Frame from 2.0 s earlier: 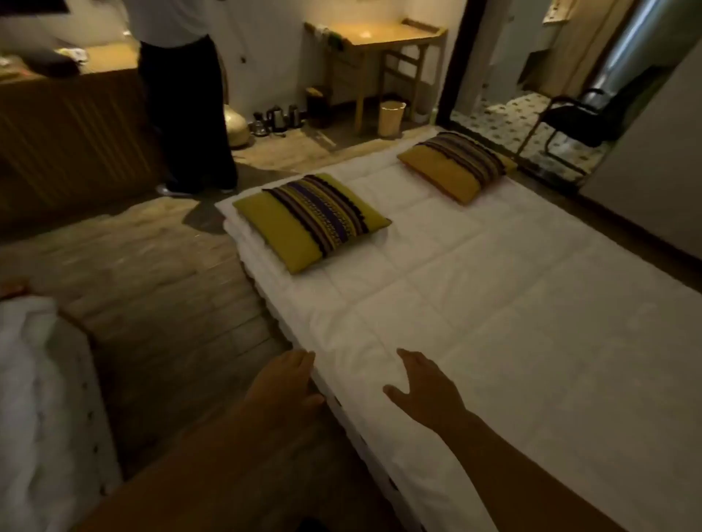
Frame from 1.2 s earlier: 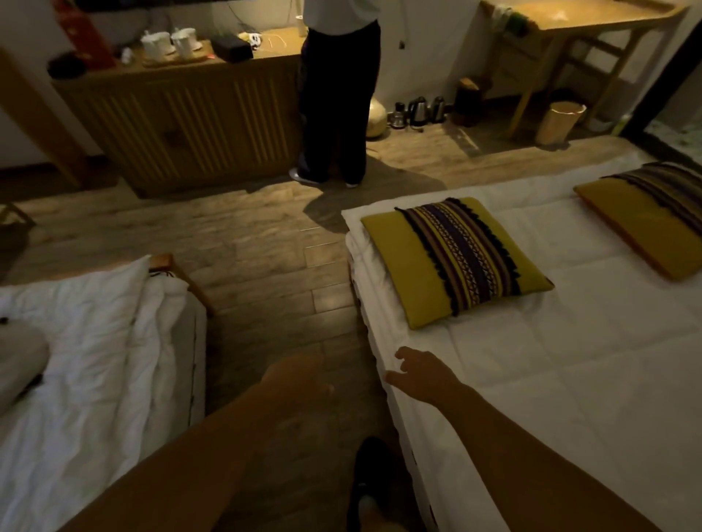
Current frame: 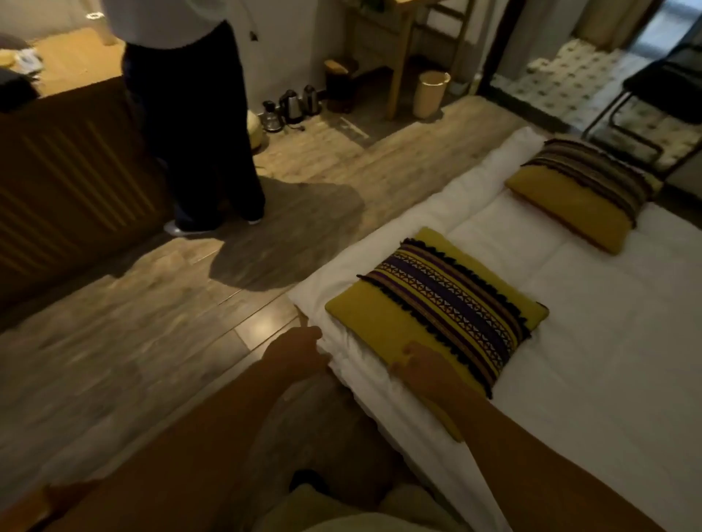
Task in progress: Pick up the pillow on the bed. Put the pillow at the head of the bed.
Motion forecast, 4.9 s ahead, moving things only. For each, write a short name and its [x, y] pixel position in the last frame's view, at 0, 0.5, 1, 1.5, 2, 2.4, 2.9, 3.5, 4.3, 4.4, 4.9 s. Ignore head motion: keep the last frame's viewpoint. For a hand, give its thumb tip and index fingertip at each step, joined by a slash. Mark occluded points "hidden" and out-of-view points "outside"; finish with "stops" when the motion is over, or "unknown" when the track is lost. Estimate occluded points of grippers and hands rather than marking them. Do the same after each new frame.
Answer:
olive-yellow striped pillow: [441, 310] [441, 310] [441, 310] [441, 310] [438, 309] [434, 316] [438, 310] [494, 299] [674, 417] outside outside
left hand: [330, 352]/[320, 335] [398, 293]/[386, 277] [431, 279]/[422, 271] [420, 274]/[410, 266] [407, 274]/[393, 266] [406, 278]/[388, 267] [412, 271]/[406, 266] [462, 248]/[462, 237] [644, 325]/[657, 310] [683, 360]/[695, 342] outside
right hand: [389, 361]/[405, 348] [445, 315]/[463, 312] [481, 322]/[498, 324] [477, 320]/[496, 327] [482, 333]/[503, 350] [480, 334]/[502, 357] [486, 332]/[502, 353] [548, 337]/[566, 359] outside outside outside

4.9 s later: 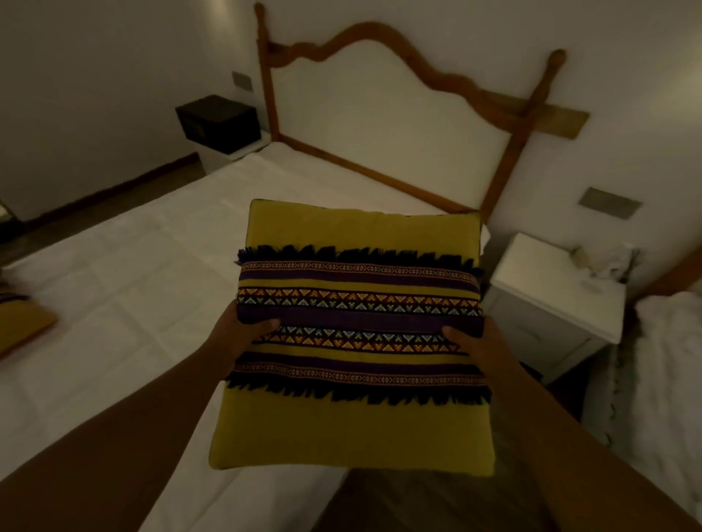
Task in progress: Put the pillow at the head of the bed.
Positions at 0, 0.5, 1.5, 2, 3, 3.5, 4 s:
olive-yellow striped pillow: [359, 322] [408, 291] [460, 231] [454, 225] [406, 232] [391, 240] [389, 253]
left hand: [284, 319]/[268, 294] [347, 276]/[334, 257] [420, 210]/[406, 202] [420, 208]/[405, 207] [378, 228]/[367, 231] [380, 250]/[363, 259] [378, 267]/[360, 276]
right hand: [441, 326]/[457, 314] [487, 299]/[506, 298] [520, 233]/[525, 235] [508, 217]/[514, 222] [437, 211]/[439, 212] [406, 208]/[407, 207] [402, 219]/[404, 215]

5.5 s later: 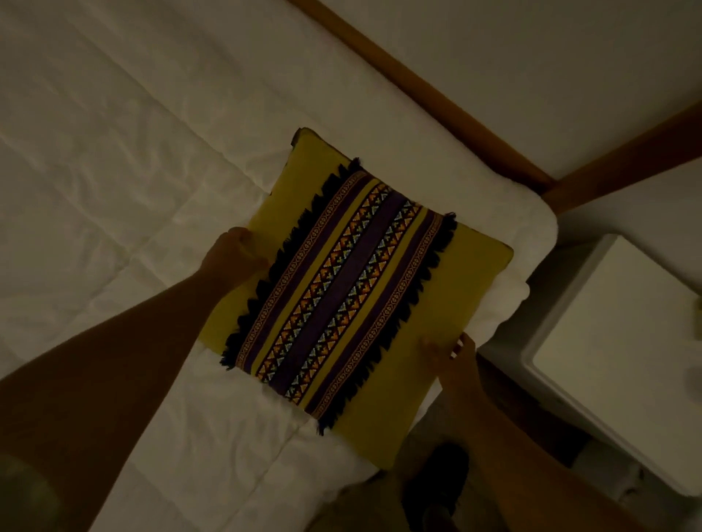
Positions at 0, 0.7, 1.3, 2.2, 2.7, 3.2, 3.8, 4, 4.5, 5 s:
olive-yellow striped pillow: [349, 287] [341, 270] [350, 278] [510, 138] [526, 60] [500, 54] [494, 66] [490, 76] [501, 60] [510, 57]
left hand: [271, 261]/[247, 232] [281, 250]/[256, 225] [281, 248]/[262, 227] [334, 134]/[316, 88] [378, 71]/[363, 37] [379, 64]/[363, 35] [393, 60]/[374, 36] [387, 66]/[370, 51] [399, 65]/[383, 34] [380, 77]/[365, 59]
right hand: [425, 340]/[453, 330] [418, 329]/[433, 325] [428, 327]/[443, 318] [553, 237]/[585, 215] [575, 190]/[604, 174] [551, 165]/[581, 162] [544, 166]/[571, 169] [540, 169]/[566, 169] [549, 167]/[575, 161] [539, 176]/[569, 190]

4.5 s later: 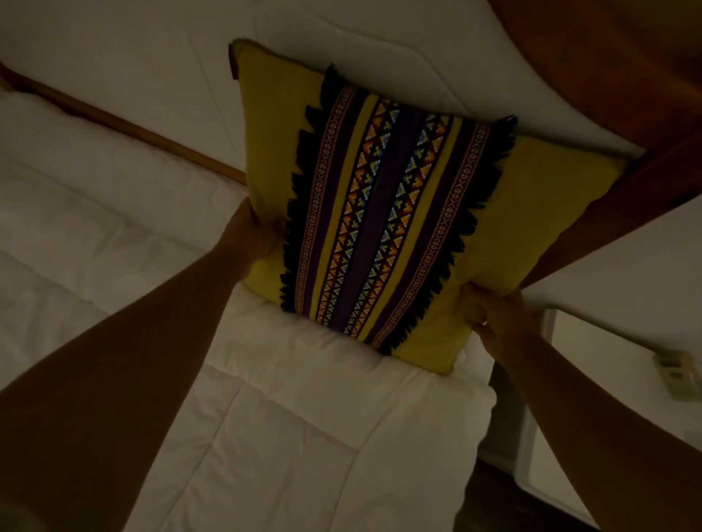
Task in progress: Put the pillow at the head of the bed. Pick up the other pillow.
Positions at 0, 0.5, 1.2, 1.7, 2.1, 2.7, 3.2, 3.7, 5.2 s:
olive-yellow striped pillow: [378, 219] [385, 219] [310, 284] stops
left hand: [295, 224]/[276, 197] [278, 237]/[262, 221] outside unknown
right hand: [464, 285]/[486, 270] [458, 294]/[492, 294] outside/[299, 500] unknown

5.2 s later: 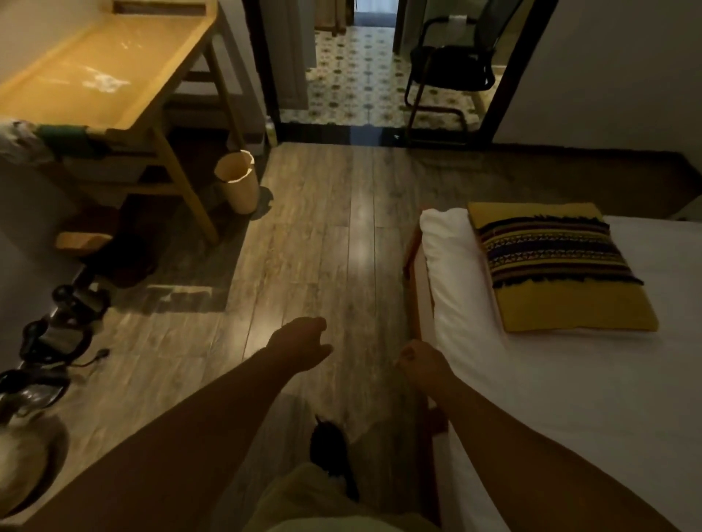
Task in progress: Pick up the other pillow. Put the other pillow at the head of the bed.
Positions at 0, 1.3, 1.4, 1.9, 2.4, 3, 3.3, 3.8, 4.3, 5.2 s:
left hand: [333, 345]/[323, 324] [392, 123]/[389, 122] [394, 117]/[393, 116] [453, 101]/[457, 103] [528, 114]/[535, 119] [610, 161]/[618, 174] [623, 187]/[638, 205] [616, 218]/[624, 233] [601, 250]/[625, 272] [617, 249]/[629, 269]
right hand: [402, 360]/[402, 361] [428, 139]/[427, 144] [433, 132]/[431, 137] [472, 128]/[471, 131] [533, 138]/[537, 147] [585, 184]/[587, 201] [583, 205]/[576, 224] [546, 230]/[534, 243] [526, 249]/[497, 265] [539, 257]/[525, 273]

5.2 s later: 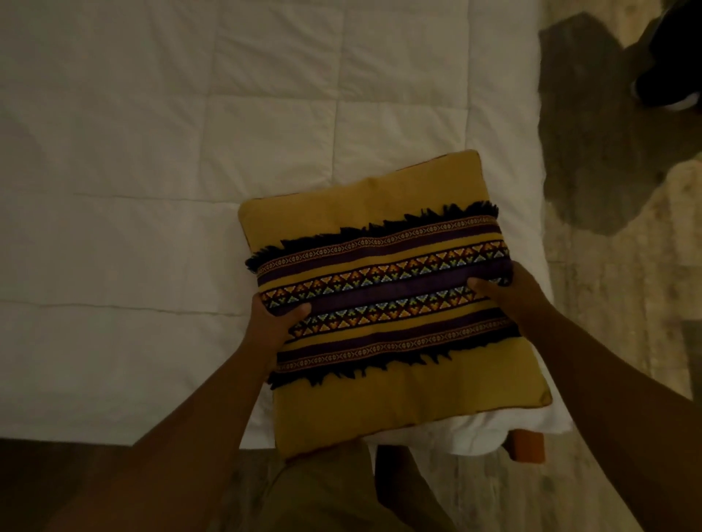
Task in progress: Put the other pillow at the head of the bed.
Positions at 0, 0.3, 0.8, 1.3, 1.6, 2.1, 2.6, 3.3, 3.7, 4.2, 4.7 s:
mustard-orange striped pillow: [386, 294] [382, 261] [370, 275] [371, 271] [371, 274] [371, 274] [371, 274] [368, 291] [363, 305] [366, 305] [341, 314]
left hand: [312, 304]/[278, 287] [315, 297]/[278, 285] [335, 339]/[297, 350] [336, 328]/[296, 337] [318, 330]/[287, 341] [271, 255]/[234, 242] [309, 235]/[280, 218] [293, 278]/[266, 263] [291, 300]/[263, 281] [296, 306]/[263, 275] [249, 351]/[194, 297]
right hand: [467, 279]/[477, 262] [460, 216]/[473, 194] [404, 205]/[414, 182] [401, 203]/[414, 182] [411, 204]/[429, 184] [451, 277]/[490, 273] [443, 302]/[468, 310] [451, 280]/[473, 270] [441, 291]/[460, 281] [436, 296]/[463, 272] [431, 284]/[453, 239]

